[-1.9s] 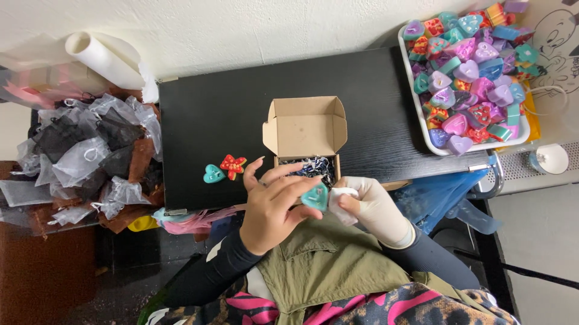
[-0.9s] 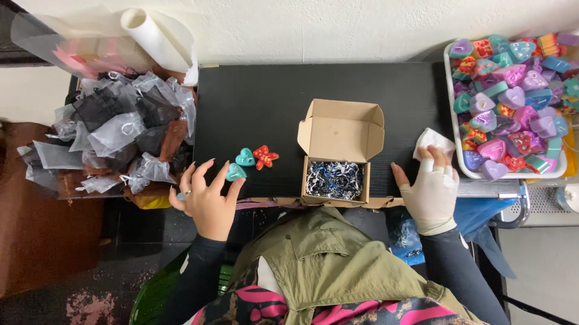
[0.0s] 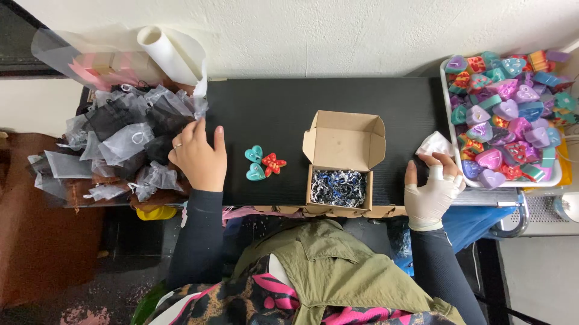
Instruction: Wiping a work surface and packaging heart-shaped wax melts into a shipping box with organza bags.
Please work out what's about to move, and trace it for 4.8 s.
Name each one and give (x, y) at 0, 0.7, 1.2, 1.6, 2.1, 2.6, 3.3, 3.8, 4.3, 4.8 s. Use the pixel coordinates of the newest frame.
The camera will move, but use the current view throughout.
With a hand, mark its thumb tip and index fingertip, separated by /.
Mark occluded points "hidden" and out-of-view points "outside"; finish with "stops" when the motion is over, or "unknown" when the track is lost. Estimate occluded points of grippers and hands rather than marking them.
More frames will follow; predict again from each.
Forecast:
teal heart wax melt: (255, 172) (255, 172) (255, 172) (255, 172) (255, 172) (255, 172) (255, 172) (255, 172) (262, 174) (270, 175)
cardboard shipping box with shredded paper: (341, 169) (341, 169) (341, 169) (341, 169) (341, 169) (341, 169) (341, 169) (341, 169) (341, 169) (335, 155)
sheer grey organza bag: hidden hidden hidden hidden (186, 104) (303, 165) (322, 220) (296, 220) (226, 204) (249, 199)
black organza bag: (166, 119) (166, 119) (165, 106) (156, 124) (176, 115) (278, 190) (293, 225) (283, 224) (221, 216) (256, 211)
left hand: (222, 131)/(201, 122) (154, 132)/(158, 122) (174, 120)/(163, 105) (149, 117)/(147, 126) (186, 108)/(177, 106) (299, 183)/(282, 169) (312, 230)/(305, 210) (306, 248)/(312, 213) (249, 211)/(239, 193) (260, 207)/(254, 185)
right hand: (410, 165)/(422, 157) (411, 163)/(420, 159) (410, 163)/(417, 160) (410, 162)/(416, 160) (407, 163)/(413, 158) (393, 175)/(398, 175) (333, 232)/(350, 222) (316, 237)/(317, 218) (259, 182)/(241, 162) (279, 190)/(266, 170)

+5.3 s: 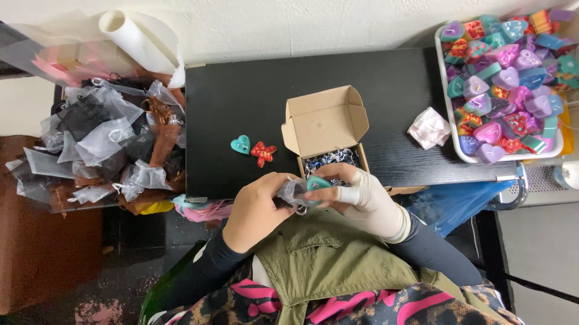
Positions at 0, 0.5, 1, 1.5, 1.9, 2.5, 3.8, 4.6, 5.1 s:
teal heart wax melt: (317, 187) (326, 205) (325, 207) (326, 206) (329, 217) (320, 210) (322, 205) (309, 165) (314, 170)
sheer grey organza bag: (292, 192) (316, 205) (323, 208) (327, 207) (329, 212) (319, 207) (322, 205) (309, 166) (315, 172)
black organza bag: (281, 202) (301, 209) (306, 212) (309, 214) hidden hidden hidden hidden (295, 198)
left hand: (295, 206)/(293, 181) (317, 220)/(317, 190) (332, 227)/(329, 202) (330, 238)/(337, 205) (323, 202)/(321, 199) (290, 170)/(310, 175) (307, 195)/(319, 204) (307, 204)/(308, 193) (304, 201)/(305, 184)
right hand: (324, 206)/(310, 196) (335, 217)/(333, 191) (336, 226)/(320, 193) (344, 228)/(352, 209) (339, 231)/(348, 216) (354, 234)/(374, 227) (344, 209)/(335, 203) (313, 194)/(312, 185) (319, 203)/(316, 176)

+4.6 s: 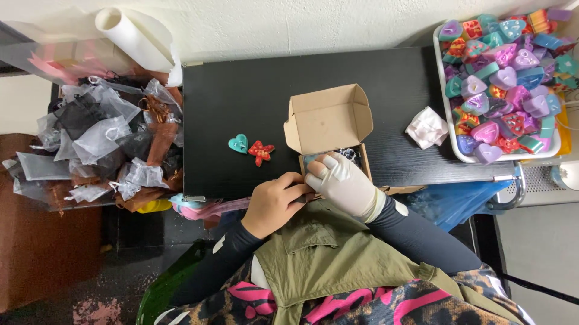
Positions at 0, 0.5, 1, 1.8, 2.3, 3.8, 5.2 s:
red and yellow flower wax melt: (261, 152) (261, 152) (261, 152) (270, 156) (283, 169) (340, 227) (348, 213)
cardboard shipping box with shredded paper: (331, 146) (331, 146) (318, 136) (330, 143) (336, 144) stops
black organza bag: hidden (296, 194) (246, 173) (260, 178) (270, 182) (315, 173) (310, 196)
left hand: (308, 200)/(309, 189) (305, 197)/(306, 180) (271, 167)/(252, 156) (276, 173)/(266, 147) (299, 184)/(269, 162) (309, 164)/(313, 164) (321, 196)/(291, 207)
right hand: (314, 190)/(313, 180) (320, 198)/(317, 172) (311, 196)/(314, 178) (340, 188)/(343, 173) (343, 195)/(353, 168) (346, 254)/(337, 222) (359, 226)/(346, 197)

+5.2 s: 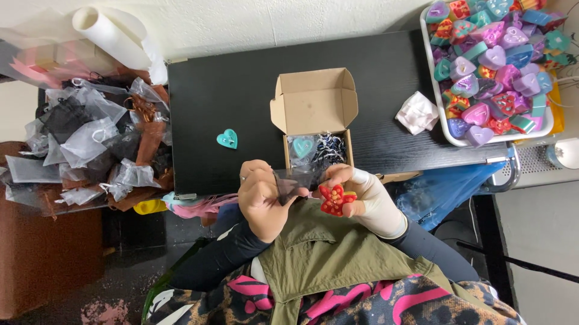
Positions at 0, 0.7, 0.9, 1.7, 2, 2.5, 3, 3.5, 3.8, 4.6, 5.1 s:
red and yellow flower wax melt: (336, 200) (337, 226) (337, 225) (339, 219) (358, 182) (333, 193) (341, 193) (334, 192) (326, 191) (315, 184) (322, 180)
black organza bag: (297, 185) (310, 213) (308, 220) (306, 195) (310, 190) (307, 185) (314, 192) (312, 190) (311, 193) stops
sheer grey organza bag: hidden (275, 191) (295, 191) hidden hidden hidden hidden hidden hidden hidden hidden
left hand: (308, 184)/(277, 197) (291, 194)/(310, 178) (310, 203)/(314, 194) (311, 219)/(318, 185) (306, 192)/(309, 173) (309, 187)/(307, 168) (309, 190)/(314, 174) (315, 200)/(317, 171) (325, 205)/(320, 173) (333, 200)/(322, 164) (340, 218)/(337, 153)
right hand: (348, 212)/(334, 185) (343, 253)/(330, 223) (338, 250)/(329, 222) (343, 246)/(328, 212) (373, 198)/(352, 173) (332, 224)/(338, 182) (350, 215)/(332, 181) (339, 215)/(329, 174) (329, 212)/(318, 172) (325, 216)/(329, 195) (326, 207)/(326, 194)

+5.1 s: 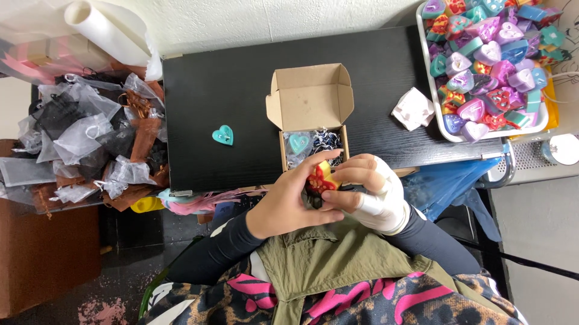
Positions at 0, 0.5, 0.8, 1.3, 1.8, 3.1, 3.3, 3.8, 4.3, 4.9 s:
red and yellow flower wax melt: (322, 180) (328, 186) (327, 192) (332, 188) (335, 182) (344, 219) (343, 212) (326, 201) (319, 208) (326, 198)
black organza bag: (314, 195) (338, 216) (334, 226) (333, 218) (332, 214) (344, 222) (339, 209) (325, 198) (321, 198) (326, 197)
sheer grey organza bag: hidden (293, 223) (296, 225) (304, 217) (305, 219) (300, 232) hidden hidden hidden hidden
left hand: (340, 218)/(336, 152) (316, 209)/(329, 157) (314, 206)/(325, 177) (318, 186)/(330, 176) (320, 199)/(328, 172) (330, 226)/(342, 202) (326, 211)/(334, 195) (320, 192)/(318, 185) (310, 181)/(319, 186) (307, 169)/(332, 176)
right hand: (326, 207)/(326, 193) (340, 201)/(344, 184) (342, 211)/(347, 190) (333, 202)/(337, 183) (358, 198)/(359, 175) (346, 206)/(353, 195) (354, 214)/(363, 199) (336, 218)/(349, 199) (341, 209)/(354, 202) (372, 240)/(393, 236)

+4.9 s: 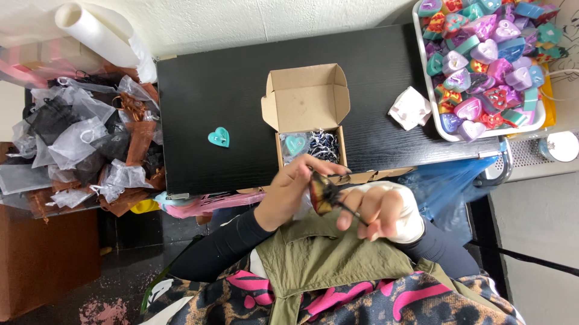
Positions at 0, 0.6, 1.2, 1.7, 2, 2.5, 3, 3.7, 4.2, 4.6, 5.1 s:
teal heart wax melt: (219, 137) (219, 137) (219, 137) (219, 137) (219, 137) (219, 137) (219, 137) (219, 137) (229, 138) (321, 190) (345, 189)
red and yellow flower wax melt: (319, 195) (322, 178) (318, 156) (320, 158) (318, 158) (319, 152) stops
black organza bag: (323, 194) (323, 178) (322, 157) (323, 159) (322, 159) (328, 156) (330, 156) (321, 151) stops
sheer grey organza bag: hidden hidden hidden hidden hidden (261, 167) (263, 166) hidden hidden (304, 172) (290, 185)
left hand: (303, 167)/(329, 173) (325, 184)/(321, 163) (307, 177)/(302, 174) (307, 178)/(301, 175) (315, 165)/(312, 154) (320, 161)/(328, 149) (325, 157)/(333, 148) (267, 142)/(257, 123) (250, 145)/(228, 126) (332, 217)/(330, 173) (299, 173)/(298, 130)
right hand: (369, 236)/(390, 232) (333, 195)/(334, 168) (324, 163)/(332, 151) (328, 161)/(334, 151) (327, 159)/(334, 147) (337, 177)/(329, 172) (336, 177)/(333, 173) (328, 178)/(346, 168) (342, 172)/(349, 170) (334, 195)/(313, 157) (345, 212)/(335, 177)

